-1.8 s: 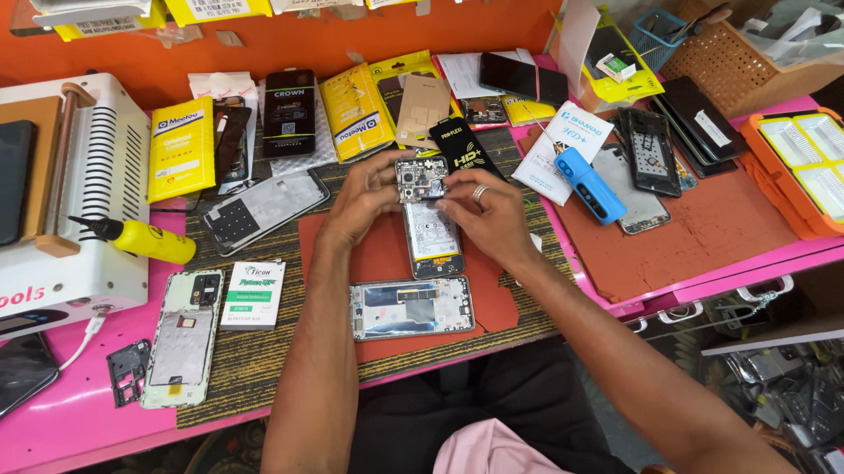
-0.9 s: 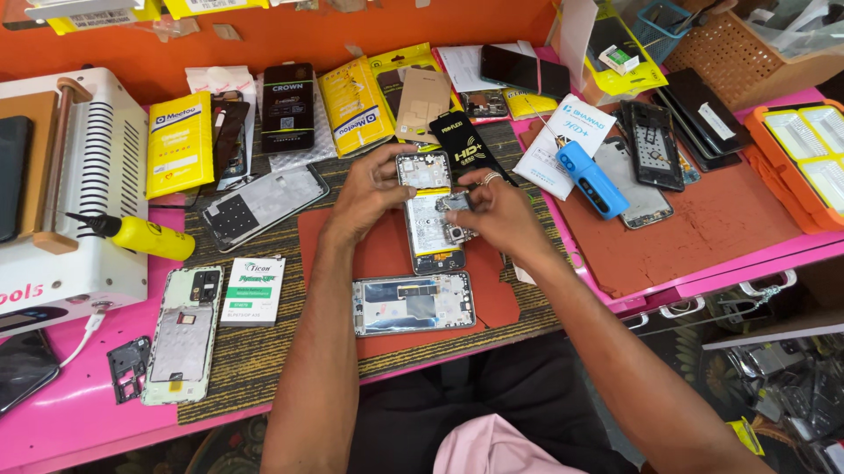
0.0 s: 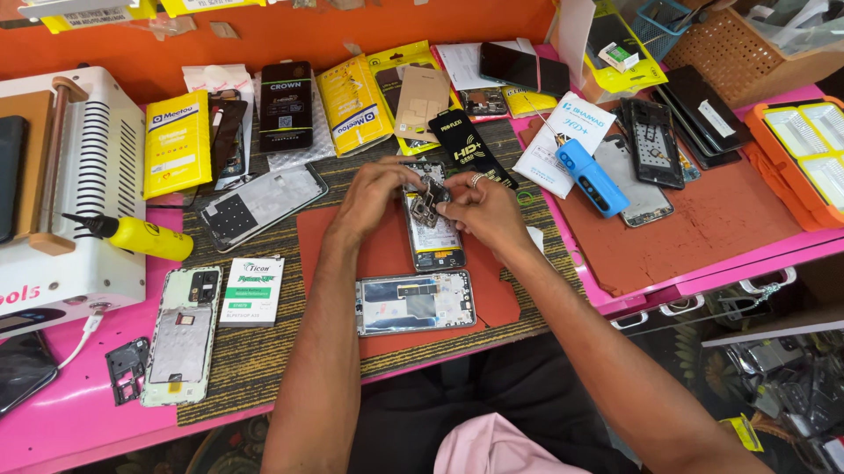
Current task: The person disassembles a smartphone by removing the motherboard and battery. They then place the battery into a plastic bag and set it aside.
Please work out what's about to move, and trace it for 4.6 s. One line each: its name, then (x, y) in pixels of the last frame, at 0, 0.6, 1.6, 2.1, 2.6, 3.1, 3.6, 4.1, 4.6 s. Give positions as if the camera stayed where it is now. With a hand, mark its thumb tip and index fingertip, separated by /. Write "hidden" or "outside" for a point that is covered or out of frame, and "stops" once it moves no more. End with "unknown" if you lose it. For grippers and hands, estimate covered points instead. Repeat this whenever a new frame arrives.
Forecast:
smartphone motherboard: (429, 201) (427, 201) (425, 183) (407, 173) (439, 191) (498, 192) (487, 194) (483, 198) (482, 199)
opened black smartphone chassis: (431, 217) (431, 217) (431, 217) (431, 217) (431, 217) (429, 213) (409, 226) (408, 253) (411, 255)
silver phone battery with yellow edges: (433, 226) (433, 226) (433, 226) (433, 226) (433, 226) (433, 217) (401, 227) (400, 254) (403, 257)
left hand: (402, 177)/(420, 185) (428, 196)/(423, 171) (429, 192)/(433, 173) (416, 187)/(417, 168) (438, 187)/(438, 158) (459, 233)/(399, 184) (397, 257)/(399, 177) (393, 283)/(403, 202) (397, 288)/(403, 209)
right hand: (440, 210)/(445, 190) (450, 197)/(446, 193) (453, 191)/(453, 192) (454, 192)/(453, 196) (451, 198)/(455, 161) (499, 205)/(521, 200) (490, 207)/(507, 200) (486, 211)/(500, 201) (483, 211)/(499, 202)

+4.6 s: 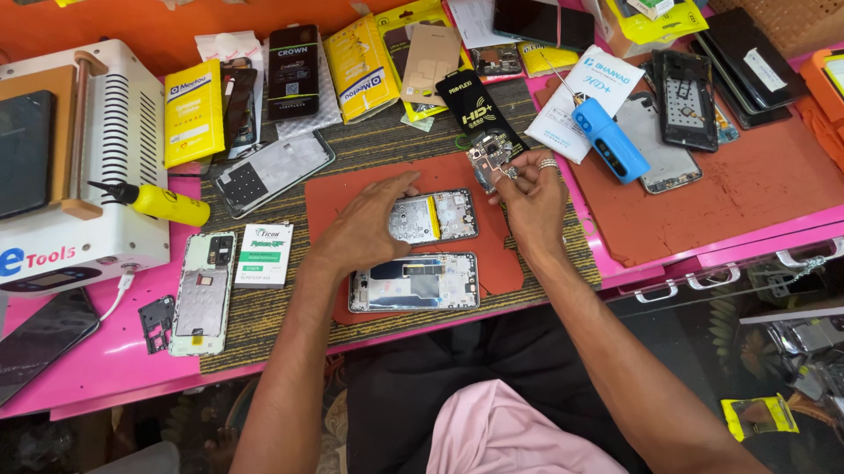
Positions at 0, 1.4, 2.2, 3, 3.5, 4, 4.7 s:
smartphone motherboard: (492, 161) (411, 164) stops
left hand: (405, 251)/(413, 173) (434, 292)/(424, 242) (389, 247)/(386, 237) (396, 243)/(368, 200) (395, 245)/(370, 202) stops
right hand: (496, 174)/(513, 164) (460, 152)/(463, 136) (508, 176)/(509, 171) (506, 185)/(506, 176) stops

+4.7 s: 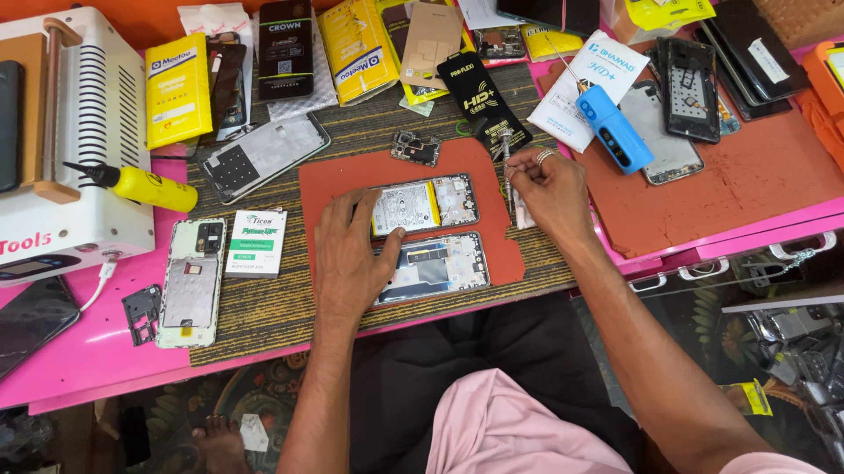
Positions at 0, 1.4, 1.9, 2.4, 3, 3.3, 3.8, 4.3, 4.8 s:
left hand: (398, 232)/(376, 190) (379, 227)/(361, 193) (402, 233)/(382, 195) (386, 230)/(390, 211) (406, 228)/(403, 209) (411, 224)/(406, 214) (411, 224)/(406, 219) (397, 216)/(384, 186) (379, 236)/(349, 172)
right hand: (510, 170)/(511, 162) (509, 172)/(509, 163) (510, 172)/(510, 164) (511, 172)/(511, 164) (511, 171)/(511, 163) (509, 171)/(509, 161) (508, 169)/(509, 160) (507, 172)/(508, 163) (536, 199)/(535, 189)

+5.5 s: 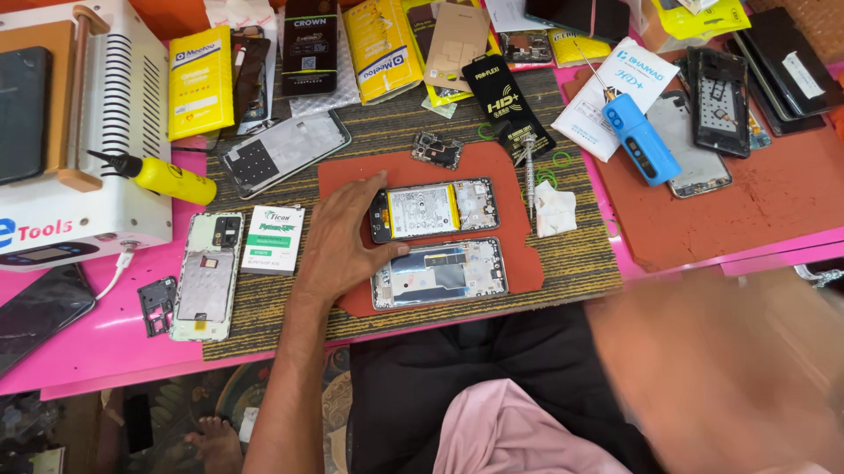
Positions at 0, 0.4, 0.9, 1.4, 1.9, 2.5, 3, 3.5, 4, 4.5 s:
black HD+ screen protector card: (508, 109) (501, 103) (547, 61) (577, 102) (564, 122) (441, 134) (398, 152) (403, 155) (387, 154) (374, 167)
left hand: (407, 255)/(380, 174) (401, 212)/(379, 169) (410, 215)/(394, 180) (416, 306)/(390, 243) (396, 261)/(366, 197) (391, 244)/(375, 187) (388, 239)/(375, 186) (391, 241)/(374, 184) (385, 247)/(379, 183) (386, 251)/(374, 184)
right hand: (571, 323)/(571, 312) (501, 148)/(532, 96) (539, 82)/(557, 70) (571, 117)/(575, 105) (542, 150)/(532, 113) (442, 176)/(445, 167) (430, 179)/(466, 167) (435, 182)/(438, 168) (432, 183)/(434, 163) (416, 190)/(424, 170)

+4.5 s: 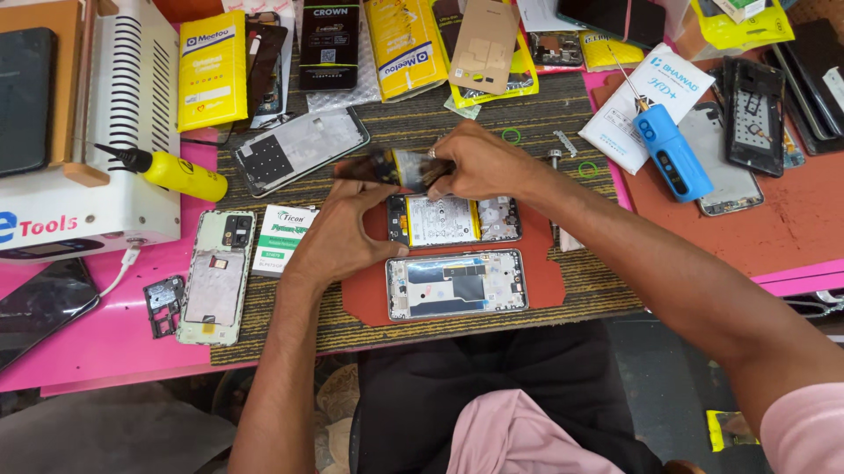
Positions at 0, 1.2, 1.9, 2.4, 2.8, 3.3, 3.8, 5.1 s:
black HD+ screen protector card: (393, 170) (385, 184) (406, 166) (429, 154) (428, 147) (407, 164) (402, 168) (385, 171)
right hand: (435, 196)/(444, 175) (428, 195)/(429, 170) (456, 189)/(470, 172) (472, 190)/(486, 171) (470, 189)/(482, 177) (458, 189)/(467, 168) (450, 185)/(457, 171) (420, 188)/(425, 170)

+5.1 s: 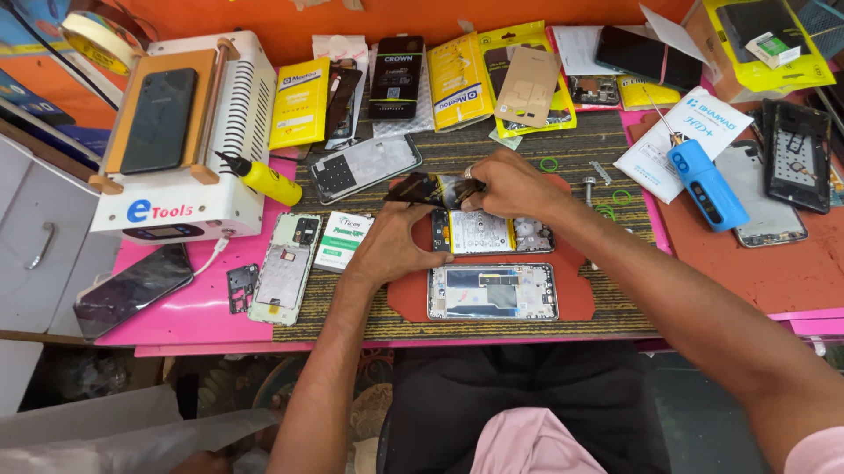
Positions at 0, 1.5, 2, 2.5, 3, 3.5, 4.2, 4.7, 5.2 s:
silver phone battery with yellow edges: (481, 232) (481, 232) (481, 232) (485, 230) (498, 252) (479, 178) (573, 169) (601, 185) (605, 169)
black HD+ screen protector card: (437, 191) (446, 181) (433, 177) (442, 164) (613, 115) (607, 142) stops
left hand: (446, 261)/(432, 206) (451, 262)/(443, 199) (451, 261)/(439, 203) (463, 260)/(455, 207) (468, 255)/(464, 241) (461, 191)/(445, 170) (467, 207)/(462, 188) (465, 218)/(466, 204) (457, 208)/(453, 203)
right hand: (467, 207)/(472, 192) (462, 204)/(460, 190) (458, 207)/(458, 192) (472, 201)/(466, 165) (613, 160)/(640, 104) (577, 171)/(573, 139) (604, 172)/(609, 145) (632, 192)/(638, 167) (632, 182)/(649, 159)

